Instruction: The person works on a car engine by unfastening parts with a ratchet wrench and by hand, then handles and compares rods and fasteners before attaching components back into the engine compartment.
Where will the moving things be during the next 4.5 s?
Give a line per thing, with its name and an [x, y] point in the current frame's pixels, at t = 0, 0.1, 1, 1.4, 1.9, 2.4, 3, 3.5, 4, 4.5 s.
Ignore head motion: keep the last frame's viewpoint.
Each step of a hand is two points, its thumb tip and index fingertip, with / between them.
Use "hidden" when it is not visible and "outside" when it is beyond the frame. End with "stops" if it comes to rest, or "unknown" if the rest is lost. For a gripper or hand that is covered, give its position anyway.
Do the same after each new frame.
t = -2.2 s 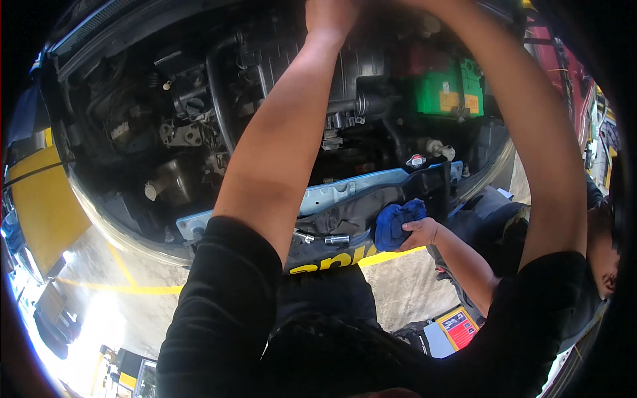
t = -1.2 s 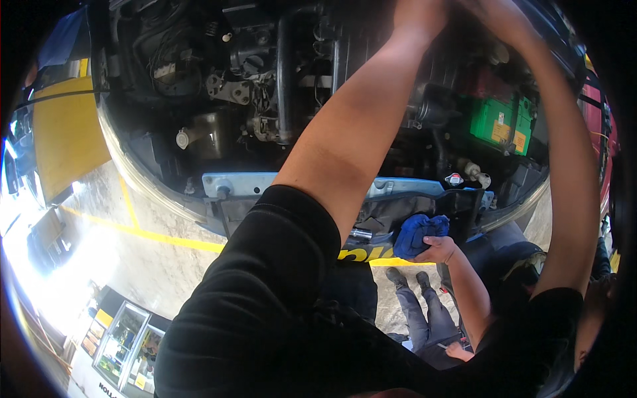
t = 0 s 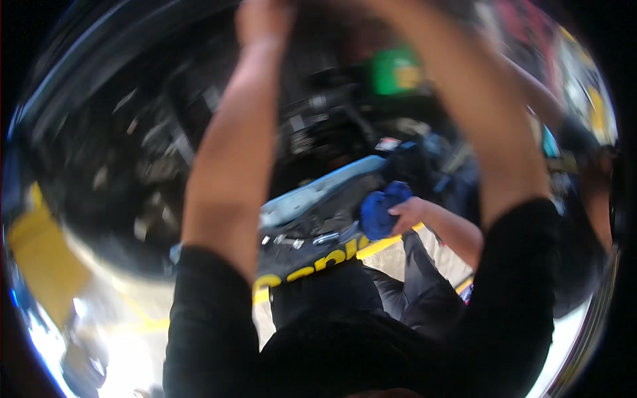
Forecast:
ratchet wrench with long extension: hidden outside outside outside outside outside outside outside [409, 12] [369, 225]
left hand: outside outside outside outside outside outside outside outside [373, 37]/[371, 7] [131, 96]/[111, 81]
right hand: [370, 161]/[359, 180] [304, 40]/[299, 35] outside outside outside outside outside outside [411, 13]/outside [416, 231]/[415, 234]

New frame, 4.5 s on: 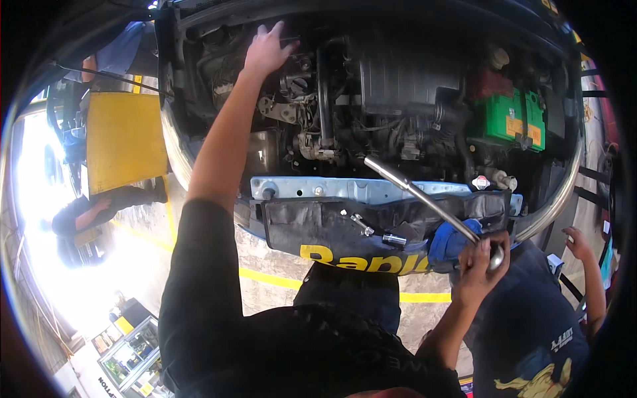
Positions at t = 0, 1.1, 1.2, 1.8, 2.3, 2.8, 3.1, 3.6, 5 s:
ratchet wrench with long extension: [448, 217] [464, 252] [465, 251] [468, 244] [464, 239] [462, 242] [437, 227] [394, 220] [373, 213]
left hand: [292, 39]/[279, 20] [301, 36]/[289, 24] [301, 34]/[288, 25] [300, 35]/[285, 26] [367, 86]/[347, 79] [375, 87]/[365, 86] [362, 108]/[352, 105] [293, 155]/[297, 150] [329, 128]/[313, 110]
right hand: [484, 237]/[482, 244] [491, 283]/[488, 286] [493, 282]/[490, 285] [498, 274]/[493, 277] [502, 245]/[497, 239] [479, 238]/[475, 234] [465, 233]/[464, 232] [423, 231]/[428, 231] [403, 239]/[406, 237]

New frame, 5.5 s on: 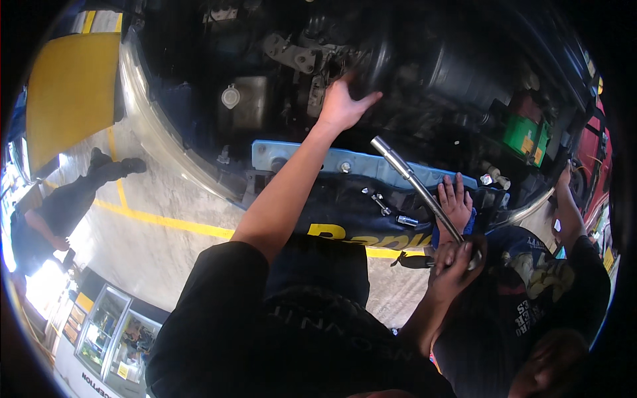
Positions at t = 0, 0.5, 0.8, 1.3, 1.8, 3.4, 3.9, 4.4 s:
ratchet wrench with long extension: [434, 206] [450, 152] [433, 32] outside outside hidden hidden hidden
left hand: [381, 96]/[359, 69] [380, 89]/[402, 106] [397, 17]/[425, 25] [275, 25]/[292, 21] [268, 23]/[282, 22] [388, 45]/[395, 42] outside [334, 88]/[330, 84]
right hand: [466, 240]/[461, 243] [490, 197]/[486, 200] [450, 35]/[469, 42] outside outside [391, 32]/[405, 30] outside [469, 147]/[472, 147]

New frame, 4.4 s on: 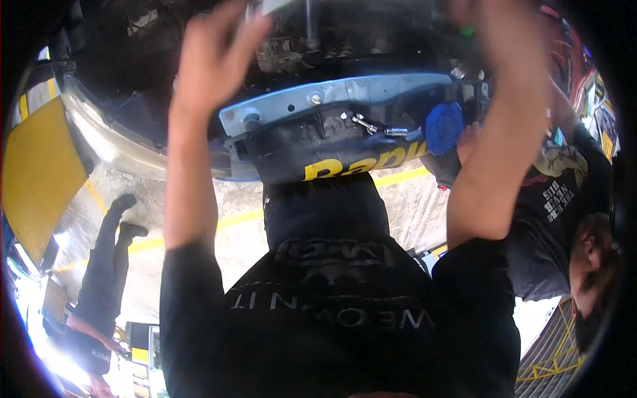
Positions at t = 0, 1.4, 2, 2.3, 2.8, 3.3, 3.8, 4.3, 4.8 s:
long black cable tie: hidden hidden hidden hidden hidden [451, 204] [452, 248] [468, 245] [425, 237]
long black cable tie: hidden hidden hidden hidden hidden [451, 208] [453, 256] [477, 288] [479, 266]
left hand: [257, 23]/[254, 24] [269, 139]/[258, 127] unknown
right hand: [415, 24]/[420, 27] [353, 132]/[356, 115] [394, 190]/[397, 179] [392, 186]/[394, 175] [393, 193]/[396, 182] [483, 215]/[474, 187] [490, 252]/[476, 237] [506, 279]/[504, 269] [504, 293]/[511, 282]

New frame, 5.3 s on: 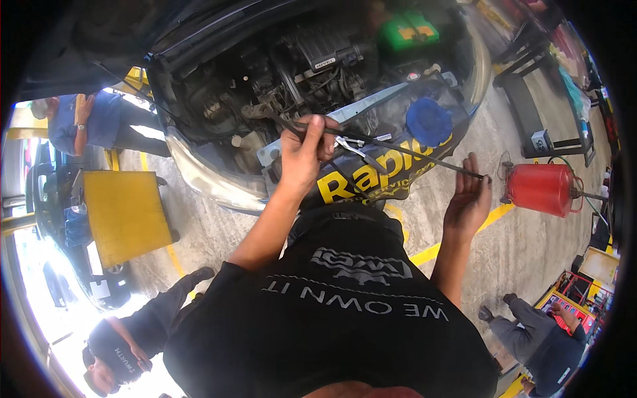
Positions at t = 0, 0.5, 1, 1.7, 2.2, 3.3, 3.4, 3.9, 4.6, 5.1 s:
long black cable tie: [289, 125] [359, 129] [348, 120] [365, 140] [370, 140] [365, 140] [367, 140] [355, 160] [357, 190] [341, 212]
long black cable tie: [408, 152] [386, 157] [389, 152] [390, 147] [395, 148] [381, 155] [382, 154] [369, 147] [373, 196] [474, 211]
left hand: [316, 116]/[334, 125] [380, 139]/[383, 151] [346, 124]/[366, 131] [369, 147]/[373, 132] [375, 149]/[376, 128] [367, 149]/[368, 141] [368, 151]/[368, 143] [372, 162]/[377, 153] [368, 201]/[370, 186] [348, 226]/[353, 214]
right hand: [489, 178]/[481, 164] [390, 163]/[385, 149] [399, 166]/[391, 170] [402, 158]/[392, 172] [409, 159]/[399, 173] [390, 166]/[383, 184] [392, 166]/[387, 185] [386, 160]/[381, 186] [380, 199]/[380, 216] [394, 224]/[399, 219]

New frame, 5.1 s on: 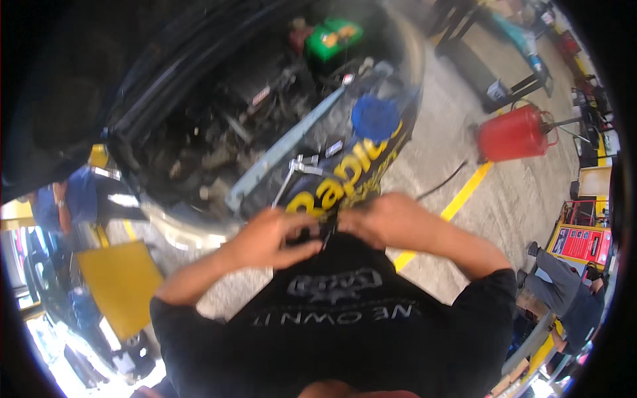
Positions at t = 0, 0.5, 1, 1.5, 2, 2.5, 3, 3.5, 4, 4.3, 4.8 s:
long black cable tie: [299, 234] [212, 195] [228, 220] [249, 236] [277, 242] [342, 207] [247, 162] [225, 193] [261, 226] [317, 200] [285, 152]
long black cable tie: [428, 192] [430, 170] [356, 168] [351, 141] [388, 134] [405, 146] [393, 224] [385, 218] [361, 211] [420, 242] [387, 218]
left hand: [309, 244]/[311, 232] [326, 204]/[319, 178] [333, 196]/[330, 178] [341, 187]/[341, 174] [341, 220]/[340, 195] [363, 206]/[362, 181] [358, 165]/[362, 153] [351, 183]/[354, 174] [331, 222]/[336, 216] [311, 199]/[311, 193] [249, 128]/[252, 126]
right hand: [352, 230]/[355, 223] [367, 192]/[357, 182] [361, 168]/[354, 155] [346, 169]/[331, 165] [394, 129]/[382, 128] [386, 83]/[377, 91] [365, 169]/[357, 172] [363, 184]/[354, 185] [356, 204]/[355, 186] [367, 208]/[367, 214] [333, 178]/[331, 190]

